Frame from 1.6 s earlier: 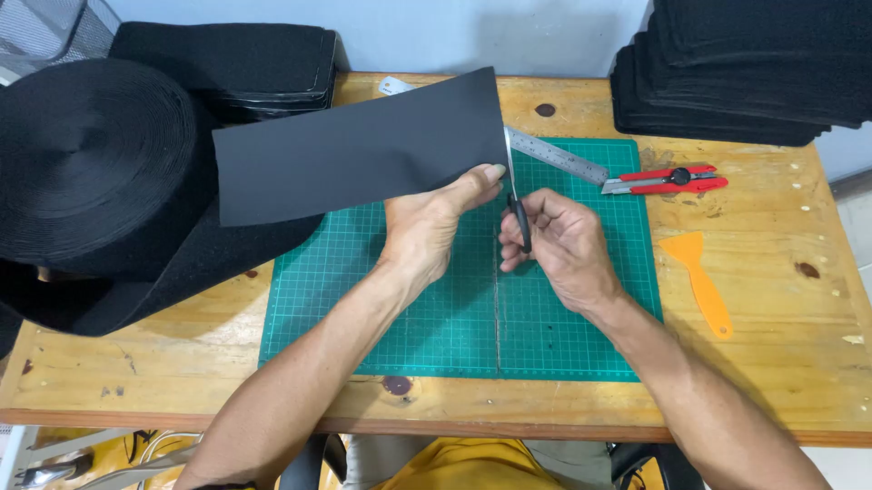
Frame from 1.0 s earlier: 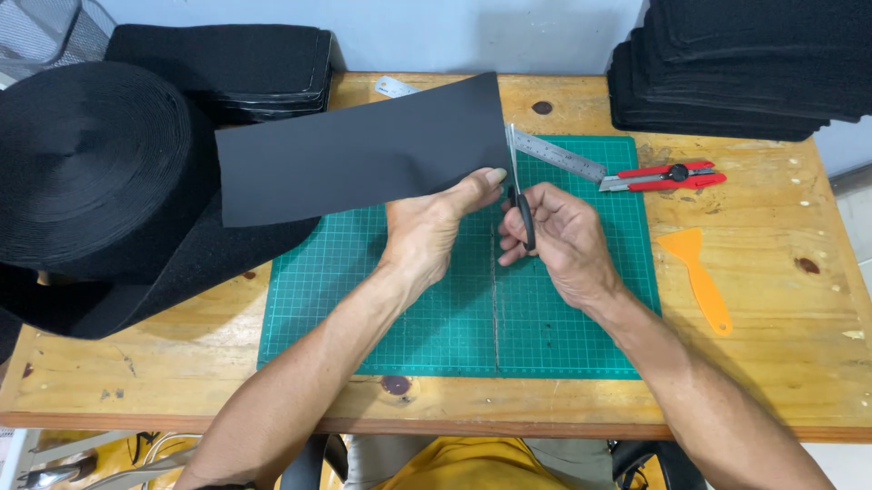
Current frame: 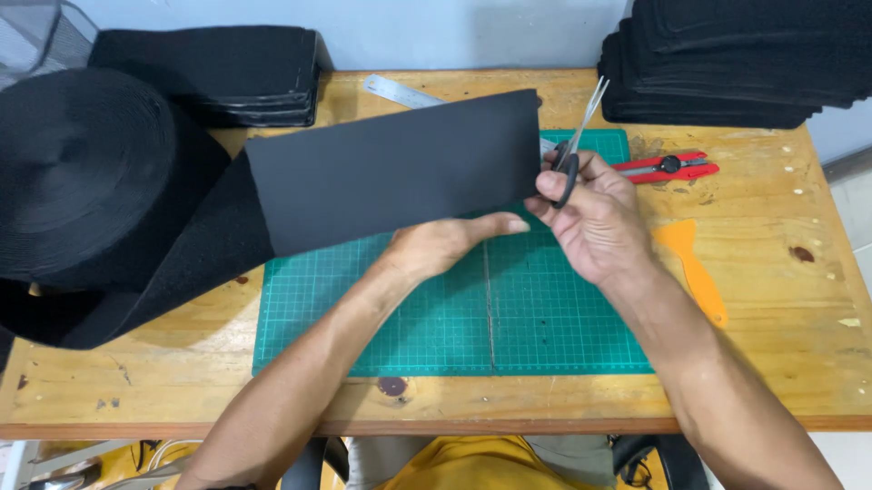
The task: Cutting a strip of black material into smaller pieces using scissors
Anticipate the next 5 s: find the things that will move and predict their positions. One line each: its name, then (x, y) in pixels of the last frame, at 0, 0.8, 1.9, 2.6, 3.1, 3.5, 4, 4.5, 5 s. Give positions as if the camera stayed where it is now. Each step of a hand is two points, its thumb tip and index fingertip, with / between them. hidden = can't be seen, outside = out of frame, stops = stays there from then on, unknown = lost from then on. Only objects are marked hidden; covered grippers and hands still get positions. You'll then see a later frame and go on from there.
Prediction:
black rectangular fabric piece: (395, 171) (405, 248) (404, 233) (408, 243) (406, 245) (394, 256) (404, 290) (408, 283) (419, 272)
black-handled scissors: (575, 146) (522, 187) (490, 214) (491, 213) (490, 213) (502, 202) (519, 192) (529, 184) (565, 155)
left hand: (546, 210)/(491, 173) (447, 174)/(443, 182) (432, 159)/(426, 180) (440, 175)/(433, 197) (441, 179)/(436, 201) (449, 182)/(457, 192) (480, 237)/(487, 245) (469, 230)/(472, 240) (473, 213)/(477, 223)
right hand: (542, 178)/(556, 160) (496, 223)/(511, 190) (482, 242)/(487, 235) (486, 240)/(484, 231) (485, 238)/(486, 229) (494, 224)/(497, 221) (494, 223)/(515, 180) (501, 214)/(521, 175) (533, 185)/(549, 157)

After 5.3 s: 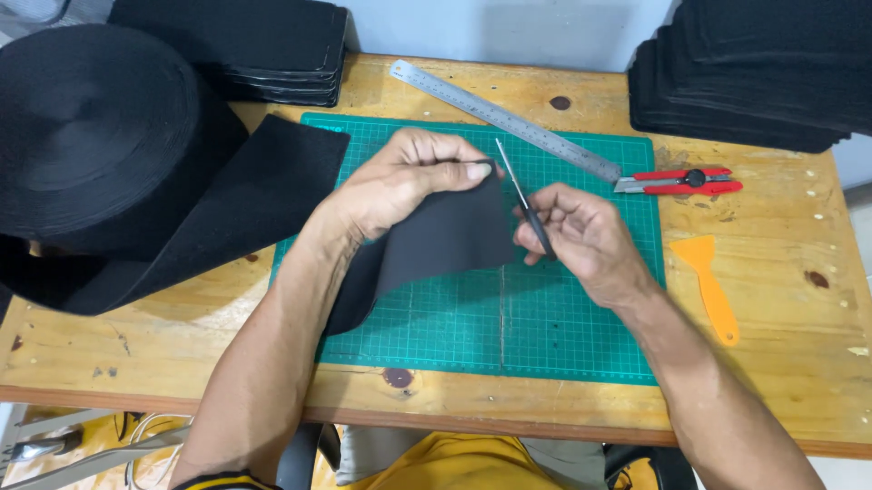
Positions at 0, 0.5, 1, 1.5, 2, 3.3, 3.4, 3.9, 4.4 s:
black rectangular fabric piece: (422, 242) (417, 242) (415, 243) (428, 235) (441, 252) (456, 271) (457, 270) (456, 227) (459, 229)
black-handled scissors: (525, 201) (516, 208) (513, 210) (522, 197) (577, 166) (543, 189) (548, 185) (526, 196) (521, 200)
left hand: (485, 170)/(494, 178) (480, 168)/(489, 175) (478, 169)/(488, 179) (477, 159)/(481, 175) (508, 209)/(495, 192) (519, 205)/(513, 197) (508, 192)/(497, 183) (481, 140)/(448, 128) (487, 146)/(455, 137)
right hand: (518, 232)/(519, 217) (505, 237)/(509, 228) (507, 239)/(510, 230) (515, 221)/(516, 222) (544, 196)/(561, 171) (517, 213)/(535, 189) (524, 210)/(537, 189) (520, 218)/(519, 219) (513, 220)/(516, 222)

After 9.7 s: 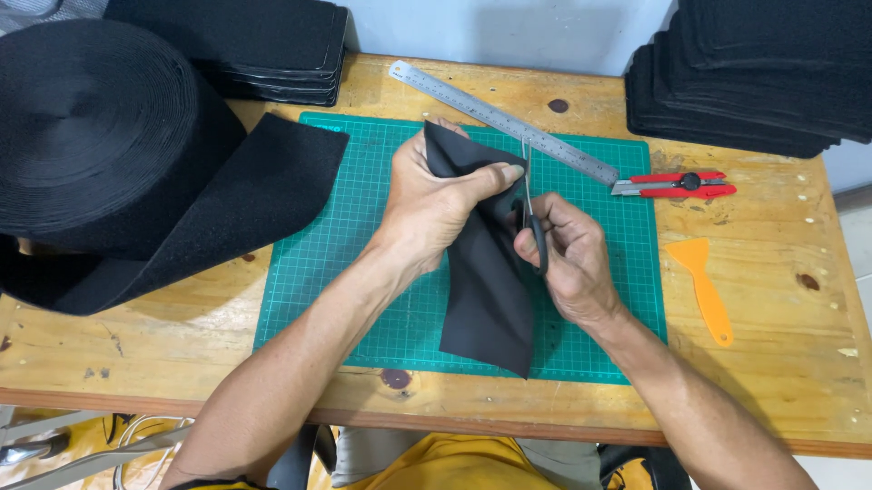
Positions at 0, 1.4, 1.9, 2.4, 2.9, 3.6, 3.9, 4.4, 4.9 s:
black rectangular fabric piece: (484, 255) (437, 245) (439, 246) (436, 245) (451, 246) (447, 244) (443, 242) (429, 243) (425, 245)
black-handled scissors: (530, 210) (516, 215) (517, 215) (516, 216) (521, 212) (517, 213) (515, 213) (513, 218) (511, 220)
left hand: (510, 169)/(476, 156) (487, 170)/(469, 147) (486, 171)/(471, 147) (487, 171)/(473, 145) (496, 170)/(478, 148) (500, 168)/(470, 154) (496, 168)/(464, 157) (495, 174)/(455, 155) (492, 177)/(453, 158)
right hand: (511, 228)/(515, 227) (511, 240)/(510, 237) (509, 240)/(507, 236) (508, 243)/(507, 237) (512, 239)/(507, 231) (507, 243)/(510, 237) (503, 246)/(513, 242) (504, 251)/(516, 249) (502, 249)/(511, 250)

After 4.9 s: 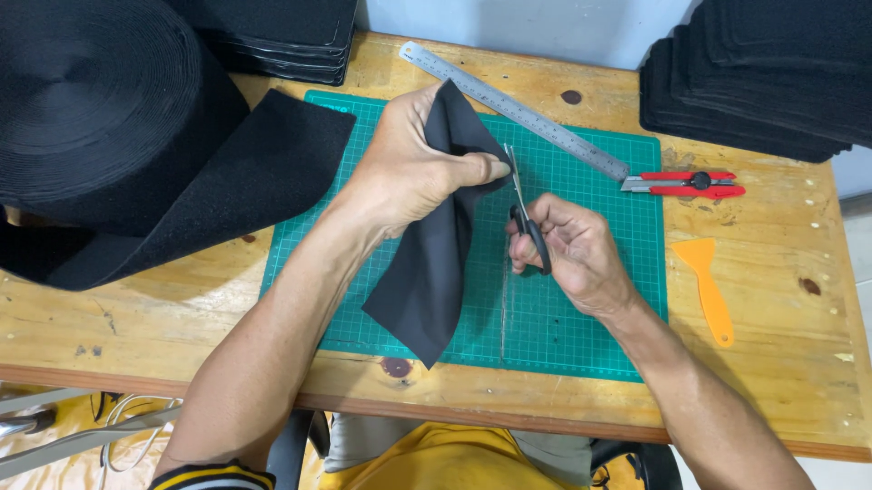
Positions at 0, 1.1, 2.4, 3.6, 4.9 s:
black rectangular fabric piece: (435, 231) (432, 234) (456, 219) (445, 221) (438, 223)
black-handled scissors: (522, 211) (521, 213) (587, 164) (531, 205) (529, 211)
left hand: (508, 165)/(469, 143) (507, 171)/(469, 149) (509, 134)/(464, 125) (508, 148)/(473, 128) (503, 154)/(468, 125)
right hand: (511, 240)/(520, 241) (510, 248)/(521, 243) (578, 182)/(561, 183) (526, 243)/(533, 239) (523, 234)/(529, 241)

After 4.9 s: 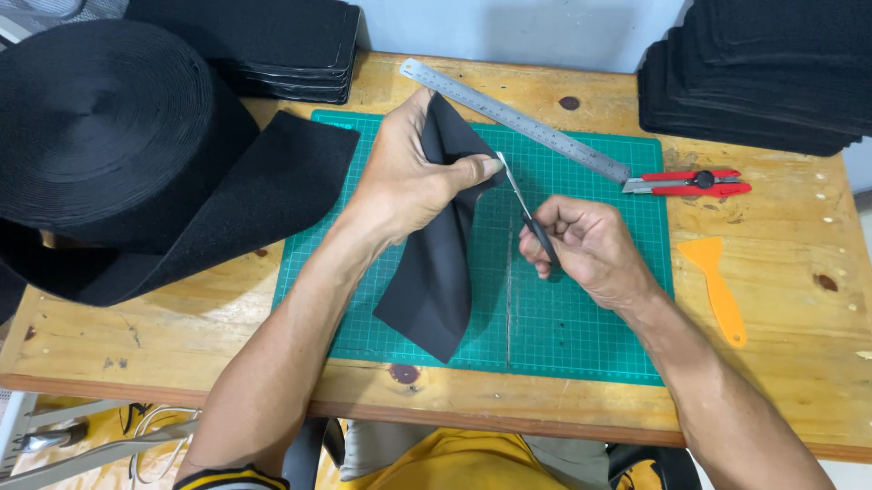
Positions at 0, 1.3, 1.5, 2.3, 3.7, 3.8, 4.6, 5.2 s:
black rectangular fabric piece: (437, 231) (437, 232) (443, 212) (487, 226) (475, 242) (459, 236) (438, 233) (429, 235)
black-handled scissors: (529, 216) (529, 216) (572, 177) (558, 179) (549, 196) (541, 203) (528, 209) (523, 214)
left hand: (498, 162)/(462, 136) (495, 161)/(462, 140) (483, 135)/(459, 107) (502, 140)/(476, 130) (510, 158)/(502, 133) (499, 157)/(492, 124) (491, 158)/(483, 120) (489, 168)/(481, 132)
right hand: (524, 239)/(530, 245) (524, 236)/(529, 242) (554, 203)/(557, 203) (544, 199)/(541, 194) (546, 219)/(537, 219) (539, 228)/(534, 229) (520, 239)/(524, 241) (513, 242)/(521, 244)

